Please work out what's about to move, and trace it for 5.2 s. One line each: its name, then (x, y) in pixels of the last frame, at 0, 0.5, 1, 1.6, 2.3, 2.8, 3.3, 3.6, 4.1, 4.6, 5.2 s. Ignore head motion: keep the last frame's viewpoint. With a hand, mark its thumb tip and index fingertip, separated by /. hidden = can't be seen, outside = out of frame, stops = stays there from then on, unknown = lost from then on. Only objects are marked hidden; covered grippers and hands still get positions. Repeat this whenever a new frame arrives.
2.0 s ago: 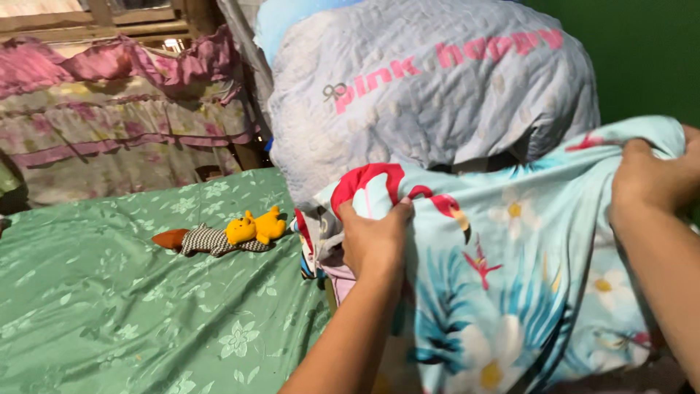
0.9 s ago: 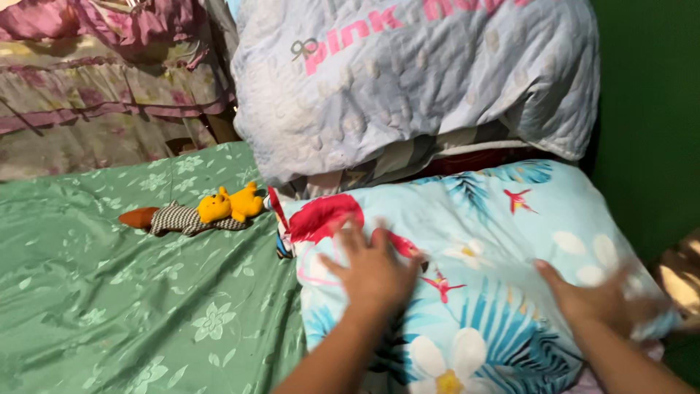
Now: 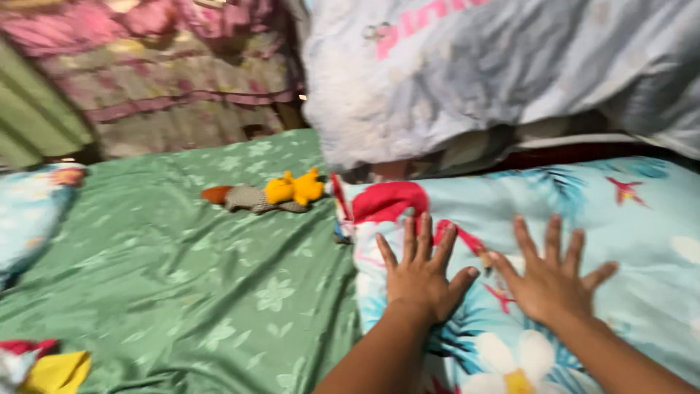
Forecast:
light blue flamingo floral pillow: (520, 274) outside stops
light blue flamingo floral pillow: (16, 367) (16, 367) (16, 367) (16, 367) outside (201, 185) (286, 215) (294, 221) (332, 248) (339, 254) (331, 250)
left hand: (475, 270)/(447, 221) (348, 264)/(325, 223) (209, 274)/(174, 228) (11, 378)/outside outside (43, 135)/(49, 144) (186, 140)/(191, 135) (243, 164)/(241, 156) (276, 124)/(295, 143) (291, 157)/(308, 156) (250, 150)/(265, 147)
right hand: (488, 258)/(516, 216) (516, 240)/(552, 215) (336, 208)/(367, 161) (112, 274)/(125, 219) (84, 273)/(106, 219) (160, 183)/(182, 182) (219, 81)/(219, 76) (230, 87)/(235, 77) (272, 141)/(268, 148) (264, 157)/(275, 154) (284, 144)/(287, 152)

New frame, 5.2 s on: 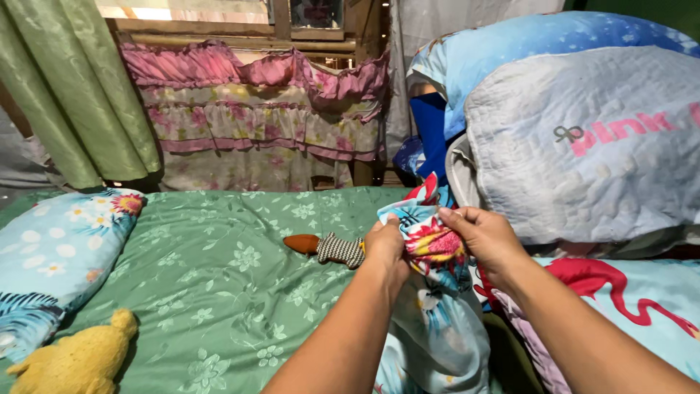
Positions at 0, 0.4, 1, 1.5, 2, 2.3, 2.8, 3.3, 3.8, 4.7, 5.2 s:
light blue flamingo floral pillow: (435, 317) (434, 319) (426, 305) (390, 287) (334, 264) (307, 264) (378, 257) (651, 256) outside outside outside
left hand: (389, 212)/(401, 210) (399, 218)/(411, 216) (385, 237)/(350, 226) (354, 252)/(348, 246) (311, 202)/(311, 205) (244, 228)/(237, 244) (336, 228)/(343, 248) (507, 209)/(512, 209) (563, 294)/(492, 276) (662, 269)/(607, 246) (624, 294)/(581, 235)
right hand: (449, 215)/(444, 222) (452, 240)/(443, 228) (462, 173)/(445, 180) (405, 245)/(404, 215) (381, 305)/(401, 272) (401, 241)/(397, 228) (471, 193)/(472, 175) outside outside outside outside

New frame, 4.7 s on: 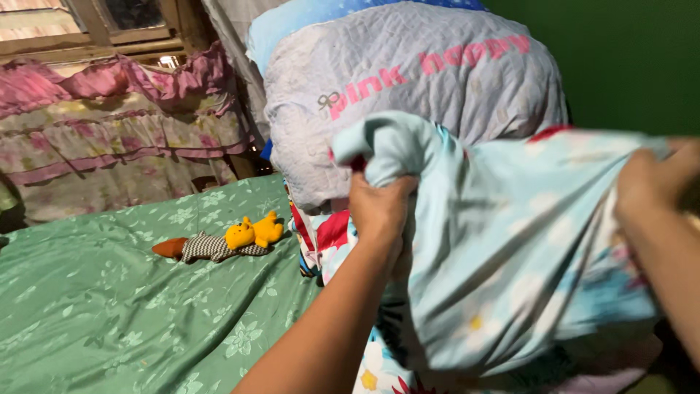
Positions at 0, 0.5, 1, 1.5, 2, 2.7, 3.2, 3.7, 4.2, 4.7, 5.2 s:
light blue flamingo floral pillow: (503, 246) (470, 246) (477, 255) (468, 248) (464, 261) (461, 236) (390, 216) hidden hidden hidden hidden
left hand: (406, 184)/(375, 177) (400, 214)/(356, 173) (413, 233)/(374, 205) (379, 195)/(353, 180) (440, 238)/(408, 205) (320, 243)/(292, 208) (153, 261)/(106, 228) outside outside outside outside
right hand: (567, 199)/(590, 195) (482, 180)/(507, 141) (453, 192)/(476, 176) (481, 176)/(485, 162) (447, 230)/(463, 197) (401, 202)/(426, 168) (256, 207)/(281, 157) (99, 234)/(125, 179) outside/(1, 164) outside outside

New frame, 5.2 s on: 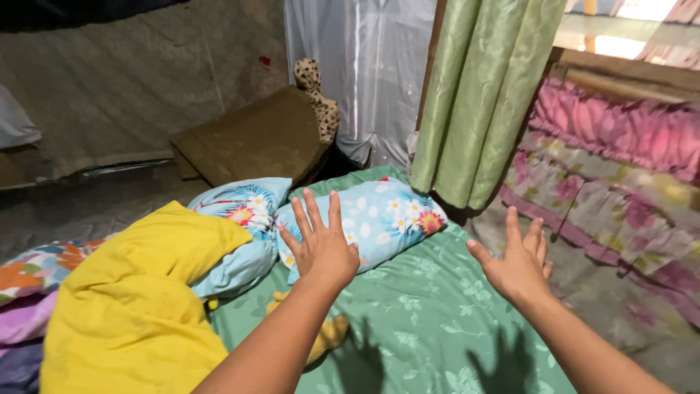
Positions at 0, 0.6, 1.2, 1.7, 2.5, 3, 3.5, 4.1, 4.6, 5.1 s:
light blue flamingo floral pillow: (243, 221) (243, 221) (243, 221) (259, 199) (259, 188) (344, 207) (424, 211) (500, 303) (478, 293) (459, 286)
left hand: (355, 250)/(332, 195) (347, 250)/(333, 197) (290, 238)/(289, 205) (286, 256)/(294, 229) (298, 190)/(294, 189) (393, 125)/(399, 129) (440, 219)/(446, 186) (483, 238)/(493, 231) (456, 221)/(466, 228) (416, 207)/(434, 210)
right hand: (468, 248)/(514, 209) (454, 242)/(500, 209) (364, 217)/(398, 187) (347, 219)/(377, 189) (361, 225)/(389, 202) (415, 226)/(420, 214) (545, 159)/(545, 158) (533, 243)/(558, 233) (546, 267)/(589, 259) (547, 278)/(574, 253)

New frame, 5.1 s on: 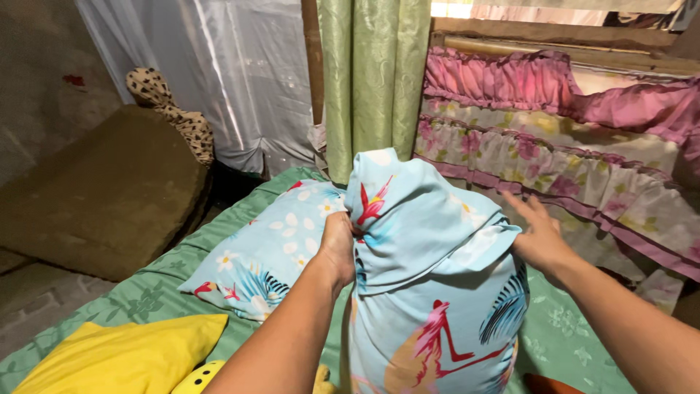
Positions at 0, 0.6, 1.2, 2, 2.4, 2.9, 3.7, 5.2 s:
light blue flamingo floral pillow: (435, 285) (418, 276) (418, 281) (418, 281) (426, 274) (411, 276) (398, 288) (385, 297)
left hand: (359, 220)/(378, 215) (397, 218)/(377, 185) (424, 197)/(421, 190) (346, 218)/(339, 215) (347, 198)/(348, 200) (353, 180)/(373, 181) (328, 224)/(309, 208) (389, 202)/(393, 187)
right hand: (494, 236)/(502, 204) (489, 190)/(491, 190) (469, 222)/(461, 213) (481, 190)/(486, 190) (483, 196)/(504, 191) (522, 233)/(524, 242) (448, 198)/(450, 194) (430, 196)/(426, 201)

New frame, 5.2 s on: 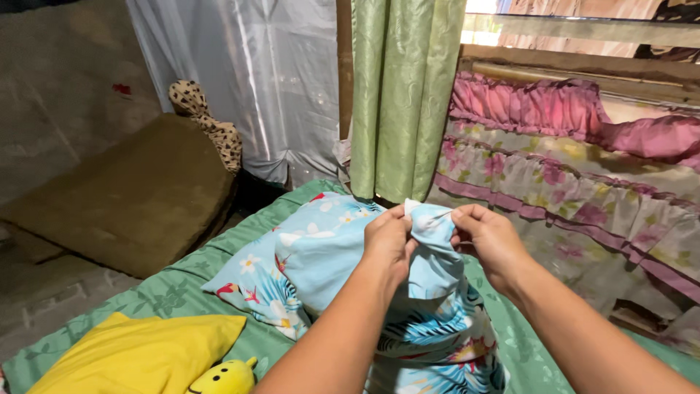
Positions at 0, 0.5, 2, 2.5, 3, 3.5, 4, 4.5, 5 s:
light blue flamingo floral pillow: (405, 312) (405, 311) (473, 258) (455, 318) outside outside outside outside outside
left hand: (411, 219)/(416, 205) (366, 290)/(358, 258) (425, 270)/(414, 219) (445, 230)/(454, 226) outside outside outside outside outside
right hand: (453, 216)/(448, 221) (475, 203)/(469, 206) (543, 194)/(535, 202) (505, 316)/(568, 239) outside unknown

